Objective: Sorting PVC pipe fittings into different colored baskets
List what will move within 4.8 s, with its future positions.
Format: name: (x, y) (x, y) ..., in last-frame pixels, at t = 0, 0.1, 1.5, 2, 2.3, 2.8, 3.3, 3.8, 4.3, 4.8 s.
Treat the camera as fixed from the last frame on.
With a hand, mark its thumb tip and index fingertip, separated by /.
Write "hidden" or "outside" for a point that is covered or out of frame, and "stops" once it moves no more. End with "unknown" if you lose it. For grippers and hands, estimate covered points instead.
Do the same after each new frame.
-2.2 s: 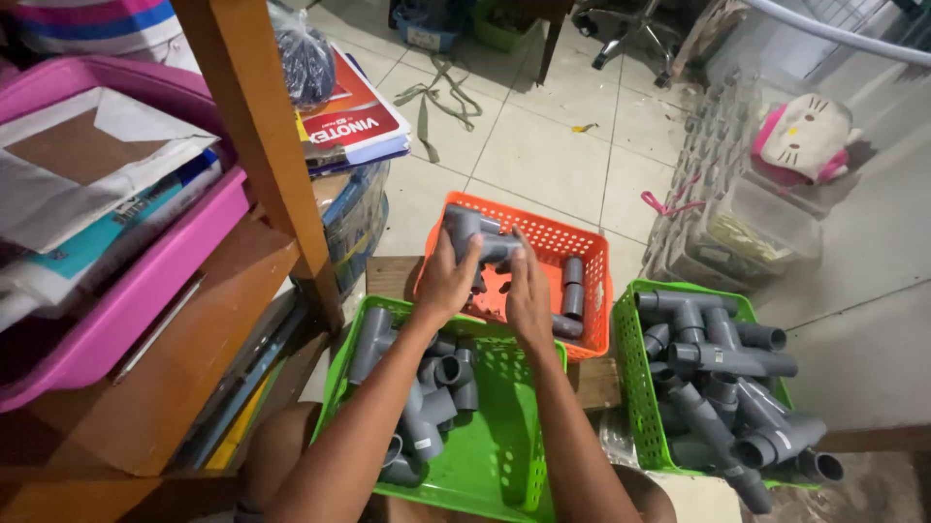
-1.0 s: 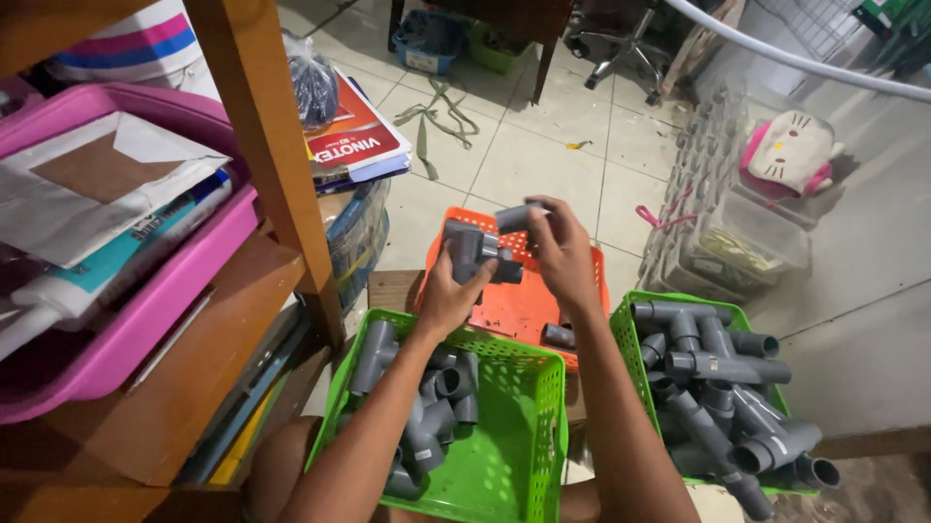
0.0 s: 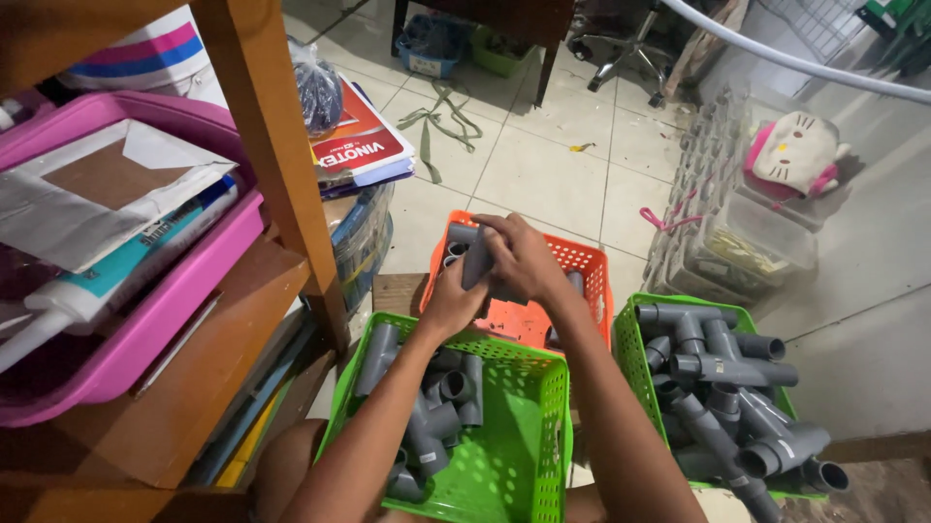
grey PVC tee fitting: (476, 259) (471, 249) (462, 248) (496, 261) (490, 264) (533, 270) (814, 400) (754, 402) stops
short grey PVC pipe: (484, 232) (475, 224) (423, 234) (461, 254) (458, 262) (500, 279) (751, 412) (719, 411) stops
short grey PVC pipe: hidden hidden (500, 272) (525, 283) (583, 303) (704, 345) (874, 403) (803, 414) (816, 412) (816, 412)
left hand: (495, 265)/(487, 268) (489, 251)/(476, 267) (471, 243)/(458, 241) (506, 287)/(492, 270) (474, 302)/(467, 278) (514, 308)/(503, 254) (508, 296)/(504, 271) (508, 289)/(506, 272) (485, 266)/(486, 258) (485, 265)/(484, 263)
right hand: (490, 227)/(478, 215) (513, 206)/(494, 221) (499, 277)/(503, 285) (499, 271)/(538, 269) (452, 274)/(520, 252) (492, 293)/(549, 256) (740, 431)/(829, 406) (726, 424)/(776, 382) (740, 405)/(778, 368) (466, 413)/(463, 370)

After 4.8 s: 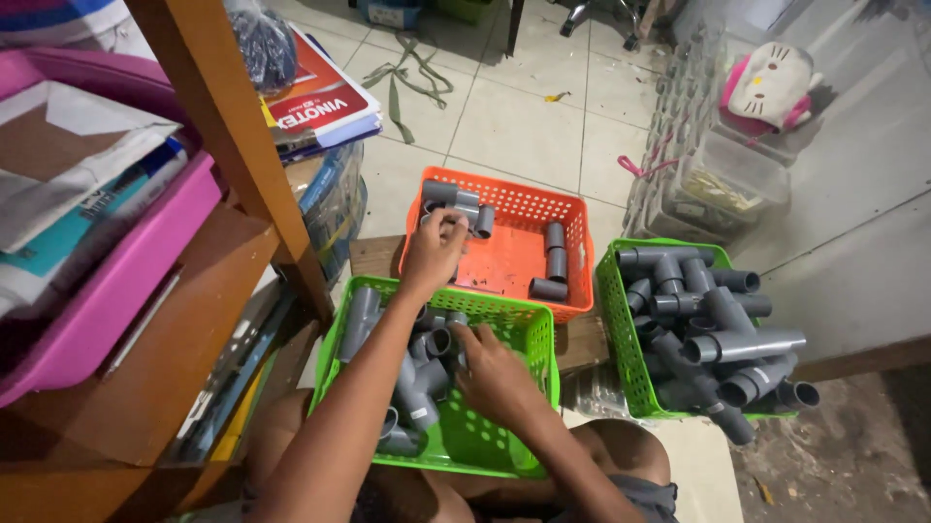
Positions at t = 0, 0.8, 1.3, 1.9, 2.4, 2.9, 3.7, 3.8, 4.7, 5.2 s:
grey PVC tee fitting: (457, 334) (505, 252) (473, 213) (468, 213) (465, 213) (469, 213) (473, 219) (470, 211) (499, 251) (496, 248)
short grey PVC pipe: (483, 222) (483, 222) hidden hidden (523, 224) (521, 231) (510, 235) (508, 231) (518, 236) (510, 236)
left hand: (467, 223)/(466, 221) (477, 209)/(491, 229) (486, 222)/(460, 216) (476, 219)/(451, 208) (464, 216)/(444, 207) (464, 212)/(453, 202) (462, 213)/(443, 206) (479, 213)/(442, 202) (485, 240)/(485, 230) (475, 268)/(474, 261)
right hand: (458, 370)/(452, 329) (532, 248)/(519, 241) (501, 225)/(506, 220) (492, 232)/(505, 237) (538, 233)/(534, 220) (539, 238)/(525, 225) (528, 236)/(512, 218) (523, 235)/(513, 217) (506, 254)/(521, 228) (510, 256)/(514, 237)

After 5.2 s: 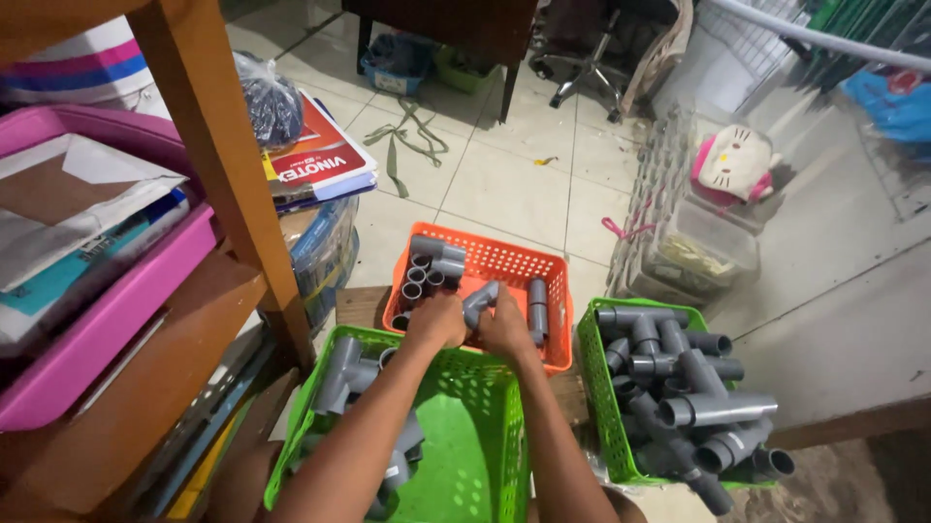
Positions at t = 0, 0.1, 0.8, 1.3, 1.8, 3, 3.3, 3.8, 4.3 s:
grey PVC tee fitting: (477, 302) (480, 302) (481, 304) (470, 293) (469, 287) (464, 284) stops
short grey PVC pipe: (490, 291) (493, 292) (489, 283) (466, 263) (458, 261) (456, 262) (454, 261) (450, 270) (435, 261)
short grey PVC pipe: hidden hidden hidden (524, 348) (516, 311) (514, 286) (513, 287) (497, 281) (485, 268)
left hand: (455, 321)/(455, 314) (455, 322)/(452, 314) (484, 338)/(475, 302) (482, 302)/(461, 281) (476, 298)/(455, 269) (477, 302)/(463, 269) (478, 301)/(464, 275) (467, 285)/(460, 274) (458, 271)/(439, 259)
right hand: (490, 310)/(495, 292) (489, 313)/(503, 289) (490, 297)/(498, 270) (528, 331)/(521, 322) (510, 323)/(511, 312) (528, 289)/(536, 269) (522, 289)/(536, 267) (478, 306)/(527, 265) (525, 323)/(535, 287)

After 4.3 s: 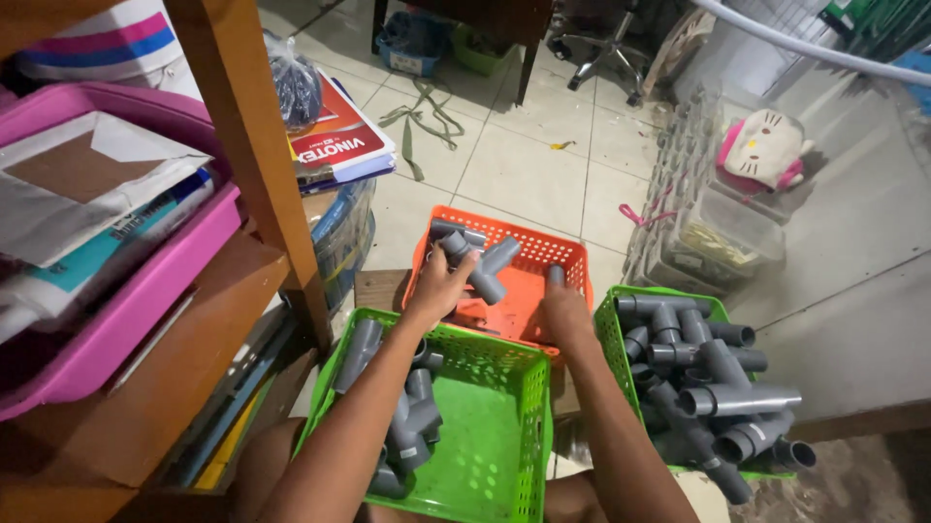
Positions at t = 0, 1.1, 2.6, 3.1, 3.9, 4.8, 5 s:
grey PVC tee fitting: (477, 270) (463, 252) (487, 262) (601, 255) (724, 352) (718, 360) (714, 359)
short grey PVC pipe: (452, 244) (432, 238) (471, 239) (592, 228) hidden hidden hidden
short grey PVC pipe: (503, 253) (482, 229) (511, 255) hidden hidden hidden hidden
short grey PVC pipe: hidden (517, 281) (495, 285) (609, 285) hidden hidden hidden
left hand: (476, 254)/(456, 243) (454, 239)/(437, 240) (490, 251)/(466, 234) (475, 242)/(488, 254) (479, 252)/(491, 260) stops
right hand: (541, 309)/(551, 273) (535, 286)/(522, 275) (469, 284)/(489, 246) (580, 285)/(606, 253) (726, 381)/(730, 336) stops

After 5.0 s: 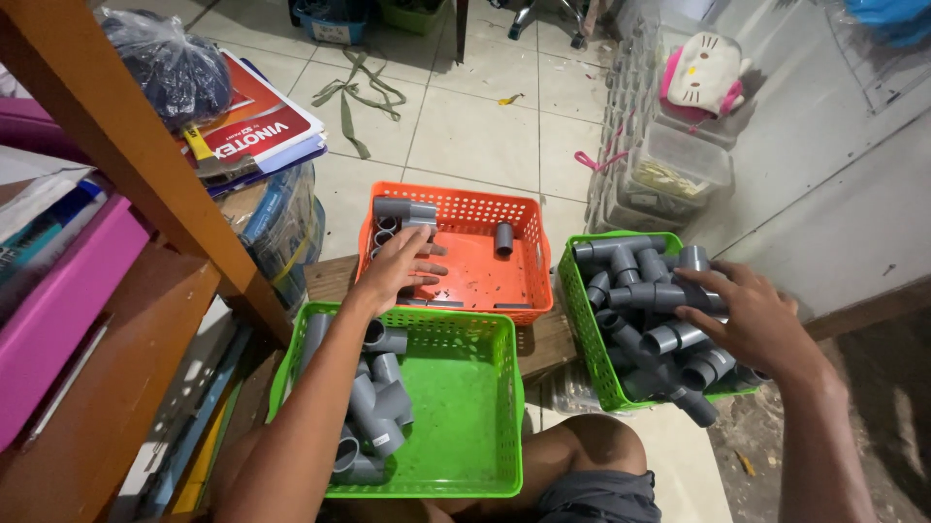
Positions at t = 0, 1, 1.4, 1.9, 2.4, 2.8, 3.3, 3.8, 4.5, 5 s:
grey PVC tee fitting: (669, 295) (627, 292) stops
grey PVC tee fitting: (377, 415) (377, 415) (377, 415) (373, 410) (392, 399) (434, 240) (378, 219) (385, 213) (381, 214) (374, 214)
left hand: (426, 229)/(440, 233) (427, 227)/(435, 230) (428, 231)/(429, 225) (422, 237)/(427, 238) (418, 233)/(426, 238) (414, 221)/(428, 226) (377, 199)/(388, 214) (375, 204)/(381, 215) (373, 205)/(374, 210) (366, 212)/(365, 215)
right hand: (680, 313)/(678, 271) (630, 295)/(633, 265) (548, 287)/(554, 255) (365, 441)/(379, 379) (400, 418)/(407, 391) (443, 246)/(463, 231) (388, 279)/(398, 272) (394, 278)/(401, 271) (401, 273)/(400, 262) (433, 244)/(440, 220)

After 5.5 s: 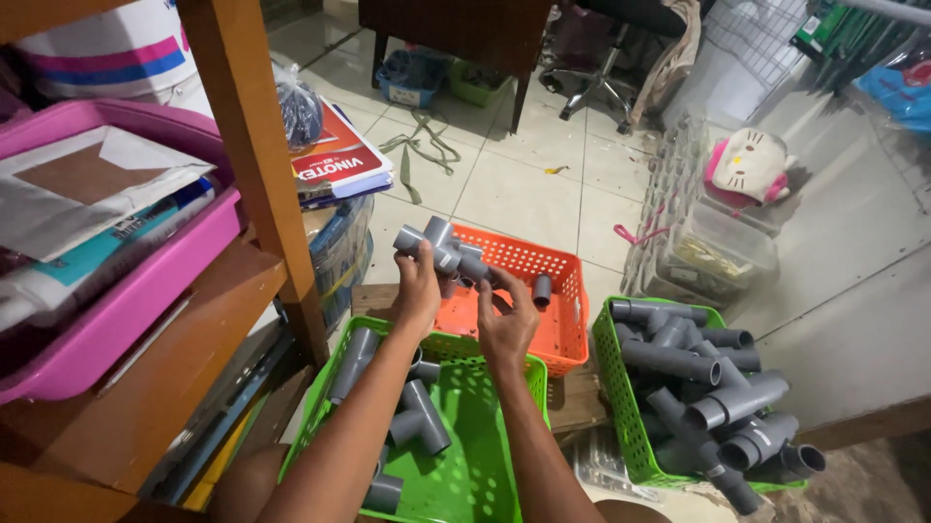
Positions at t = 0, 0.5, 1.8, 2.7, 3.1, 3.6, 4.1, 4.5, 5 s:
grey PVC tee fitting: (429, 247) (438, 245) (473, 257) (466, 254) (458, 252) (450, 250) (452, 265) (460, 274) (474, 285)
short grey PVC pipe: (541, 291) (541, 291) (547, 281) (500, 273) (489, 264) (470, 251) (453, 252) (461, 259) (481, 277)
short grey PVC pipe: (473, 269) (481, 271) (478, 283) hidden hidden hidden (441, 298) (445, 301) (456, 307)
short grey PVC pipe: hidden hidden hidden hidden hidden hidden (475, 261) (524, 252) (511, 262)
left hand: (429, 240)/(422, 249) (476, 251)/(455, 250) (490, 287)/(453, 268) (465, 260)/(461, 264) (483, 261)/(451, 243) (458, 242)/(453, 252) (444, 244)/(462, 267) (452, 248)/(468, 288) (475, 265)/(482, 285)
right hand: (486, 281)/(494, 265) (492, 282)/(501, 268) (528, 298)/(541, 285) (522, 270)/(517, 265) (505, 278)/(504, 252) (478, 277)/(481, 250) (460, 284)/(471, 274) (525, 257)/(537, 239) (512, 267)/(521, 243)

